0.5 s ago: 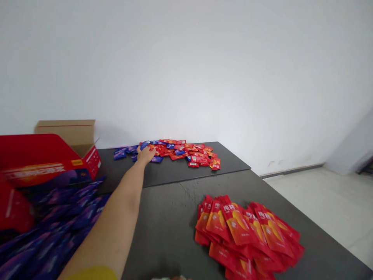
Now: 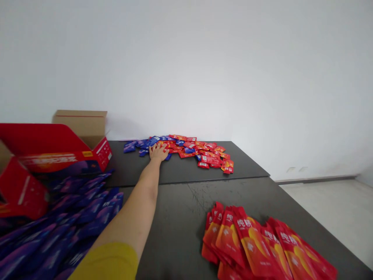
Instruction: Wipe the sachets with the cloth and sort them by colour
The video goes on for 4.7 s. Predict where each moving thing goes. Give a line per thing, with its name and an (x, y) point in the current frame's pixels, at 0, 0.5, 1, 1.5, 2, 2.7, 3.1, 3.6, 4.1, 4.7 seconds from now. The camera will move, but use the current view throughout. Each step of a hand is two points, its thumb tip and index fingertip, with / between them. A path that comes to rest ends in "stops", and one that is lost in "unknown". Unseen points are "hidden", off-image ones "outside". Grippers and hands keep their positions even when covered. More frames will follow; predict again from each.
red sachet: hidden hidden hidden (171, 221) outside outside outside outside outside outside
blue sachet: hidden hidden hidden (157, 199) (153, 209) stops
left hand: (168, 150)/(166, 145) (172, 164)/(171, 160) (162, 184)/(164, 172) (162, 227)/(163, 210) outside outside outside outside outside outside

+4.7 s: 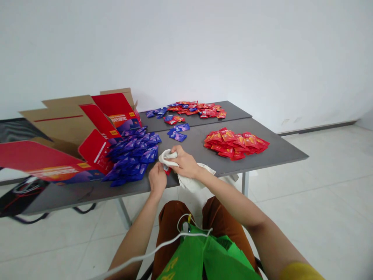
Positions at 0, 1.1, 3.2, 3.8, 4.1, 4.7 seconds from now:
white cloth: (189, 172) (189, 166) hidden hidden (198, 173) (202, 171)
red sachet: (167, 170) (163, 165) (238, 127) hidden hidden hidden
blue sachet: (177, 135) (177, 135) (177, 135) (177, 135) (180, 138) (179, 172)
left hand: (161, 164)/(166, 164) (157, 166)/(161, 162) (245, 135)/(247, 137) (218, 125)/(216, 128) (180, 137)/(182, 136) (172, 171)/(181, 167)
right hand: (170, 166)/(164, 160) (168, 157)/(166, 155) unknown

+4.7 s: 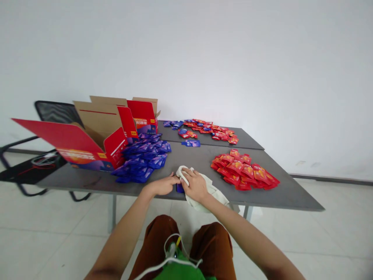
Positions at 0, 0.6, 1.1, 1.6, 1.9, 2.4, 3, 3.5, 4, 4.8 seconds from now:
white cloth: (204, 192) (199, 181) (199, 185) (199, 187) (195, 179) (201, 181) (203, 190) (192, 184) (193, 189) (198, 185)
blue sachet: (180, 187) (178, 183) (177, 184) (175, 178) (180, 187) (179, 179) (179, 174) hidden hidden hidden
left hand: (174, 183)/(184, 182) (172, 193)/(178, 188) (169, 195)/(178, 187) (169, 196)/(180, 189) (168, 200)/(179, 187) (175, 188)/(177, 184) (176, 178)/(179, 166) (176, 175)/(175, 175) (171, 177)/(172, 176) unknown
right hand: (183, 177)/(182, 171) (178, 172)/(175, 167) (182, 176)/(175, 175) (181, 184)/(175, 178) (176, 175)/(173, 170) (183, 168)/(180, 166) (207, 172)/(197, 163) (170, 177)/(168, 170) (171, 184)/(169, 174) (185, 174)/(185, 167)

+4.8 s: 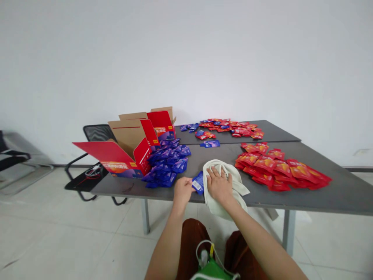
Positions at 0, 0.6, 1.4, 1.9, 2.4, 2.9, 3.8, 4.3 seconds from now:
white cloth: (224, 187) (224, 188) (223, 188) (224, 188) (225, 193) (226, 191) (212, 181) (216, 188)
blue sachet: (210, 143) (210, 143) (210, 143) (208, 152) (206, 162) (204, 184) (198, 178) (195, 175)
right hand: (208, 177)/(207, 169) (209, 178)/(209, 170) (207, 182)/(209, 171) (206, 184)/(208, 172) (215, 180)/(212, 182) (229, 172)/(221, 169) (202, 188)/(195, 180) (207, 199)/(199, 185)

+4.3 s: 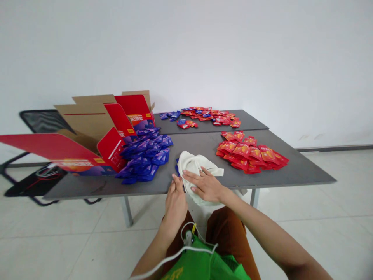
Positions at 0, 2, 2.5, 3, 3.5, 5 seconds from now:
white cloth: (199, 177) (189, 186) (186, 187) (186, 185) (188, 181) (194, 180)
left hand: (177, 198)/(176, 174) (184, 177)/(184, 173) (180, 176)/(181, 172) unknown
right hand: (191, 188)/(182, 175) (182, 176)/(182, 166) (183, 178)/(178, 168) (182, 179)/(175, 169) (184, 178)/(178, 167) (194, 170)/(197, 158)

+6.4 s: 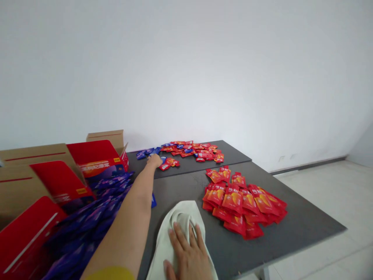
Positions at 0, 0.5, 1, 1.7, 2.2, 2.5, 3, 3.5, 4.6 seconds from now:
white cloth: (181, 237) (177, 262) outside outside (190, 253) (190, 272) outside outside outside
blue sachet: (161, 160) (162, 159) (163, 180) (168, 260) (167, 256) (169, 249) (171, 237) (177, 239) (152, 262)

